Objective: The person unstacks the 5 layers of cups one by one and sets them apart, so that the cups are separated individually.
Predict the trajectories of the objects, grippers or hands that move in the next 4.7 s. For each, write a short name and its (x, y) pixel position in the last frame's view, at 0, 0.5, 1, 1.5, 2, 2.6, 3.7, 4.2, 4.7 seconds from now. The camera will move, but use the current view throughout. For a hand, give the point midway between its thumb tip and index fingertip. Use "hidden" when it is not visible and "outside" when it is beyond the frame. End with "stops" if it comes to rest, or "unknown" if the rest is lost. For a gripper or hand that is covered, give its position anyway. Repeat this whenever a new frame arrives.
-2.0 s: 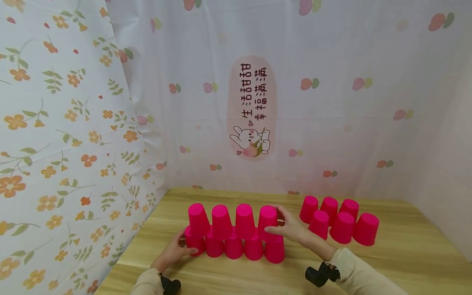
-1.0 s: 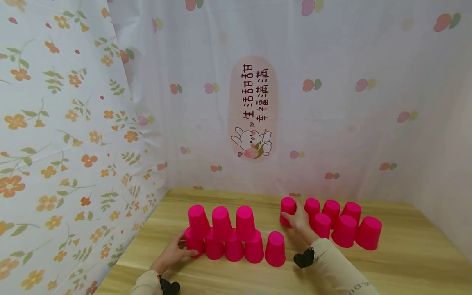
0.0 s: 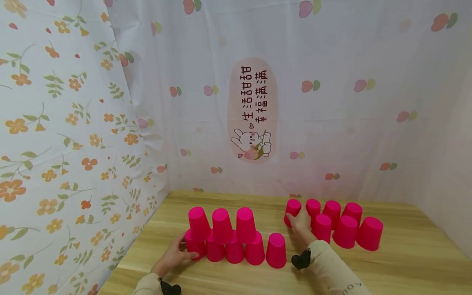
pink plastic cup: (246, 225) (246, 225) (246, 225) (245, 224) (257, 207) (297, 215) (299, 228) stops
right hand: (298, 211) (296, 203) (268, 190) (245, 217) (259, 201) (300, 206) (303, 220) (297, 198) (242, 201)

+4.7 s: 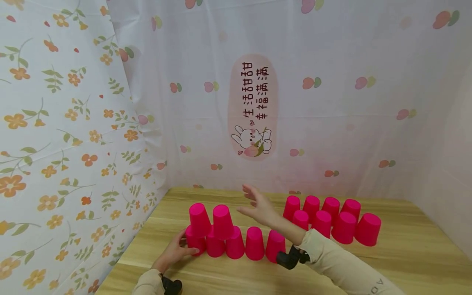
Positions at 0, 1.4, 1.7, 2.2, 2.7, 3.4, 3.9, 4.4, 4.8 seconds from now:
pink plastic cup: (223, 222) (246, 200) (277, 194) (338, 197) (384, 231) (390, 250) stops
right hand: (243, 198) (250, 197) (282, 192) (346, 194) (389, 229) (397, 249) (396, 247) unknown

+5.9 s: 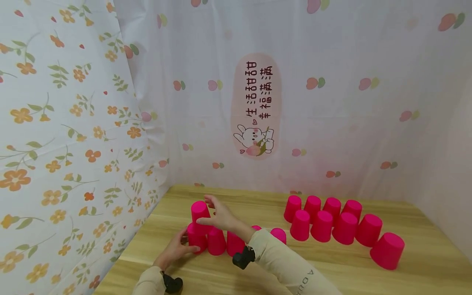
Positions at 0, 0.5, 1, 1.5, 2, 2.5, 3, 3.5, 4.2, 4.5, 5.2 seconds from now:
pink plastic cup: (201, 217) (201, 215) (217, 190) (261, 184) (329, 206) (364, 237) (365, 247) (366, 246) (372, 243) stops
pink plastic cup: (279, 235) (279, 235) (279, 235) (279, 235) (279, 235) (279, 235) (279, 235) (279, 235) (279, 235) (279, 235) (282, 245)
right hand: (202, 208) (200, 212) (217, 186) (262, 179) (331, 202) (364, 234) (368, 243) (370, 240) (330, 214) (291, 229) (277, 237)

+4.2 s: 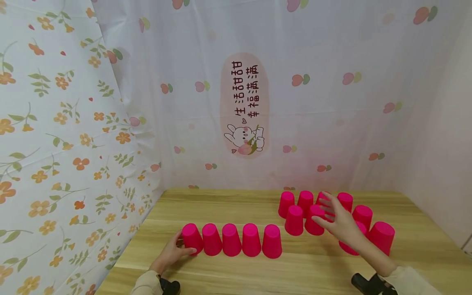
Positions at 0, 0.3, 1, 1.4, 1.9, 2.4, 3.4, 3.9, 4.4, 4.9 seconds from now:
pink plastic cup: (271, 241) (271, 241) (271, 241) (286, 234) (321, 233) (327, 235) (323, 231) stops
pink plastic cup: (251, 240) (251, 240) (251, 240) (251, 240) (251, 240) (251, 240) (251, 240) (251, 240) (251, 238) (276, 229)
right hand: (320, 208) (283, 224) (271, 233) (288, 227) (322, 226) (329, 229) (302, 209) (252, 226) (250, 231) (277, 222)

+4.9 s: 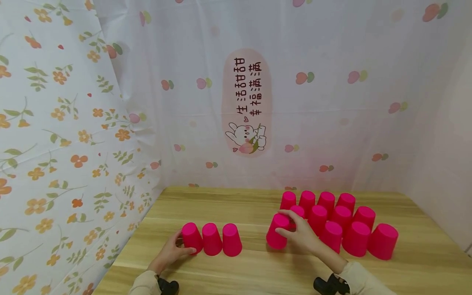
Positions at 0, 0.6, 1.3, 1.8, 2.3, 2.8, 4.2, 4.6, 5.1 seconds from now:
pink plastic cup: (278, 231) (303, 237) stops
pink plastic cup: (232, 240) (232, 240) (232, 240) (232, 240) (231, 240) (240, 225) (268, 204) stops
right hand: (279, 222) (304, 231) (301, 219) (243, 225) (228, 233) (239, 217) (272, 196) (273, 196) (259, 186)

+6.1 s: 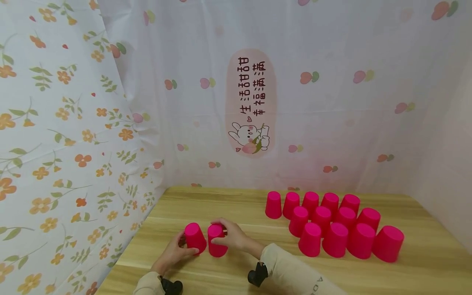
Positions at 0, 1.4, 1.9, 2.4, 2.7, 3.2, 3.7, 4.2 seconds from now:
pink plastic cup: (217, 240) (278, 222) (278, 222) (277, 222) (277, 222) (278, 220) stops
pink plastic cup: (195, 238) (195, 238) (195, 238) (195, 238) (212, 233) (270, 242) (286, 241) (287, 240)
left hand: (198, 240) (198, 241) (198, 240) (198, 241) (214, 234) (273, 241) (289, 245) (290, 245)
right hand: (214, 232) (278, 215) stops

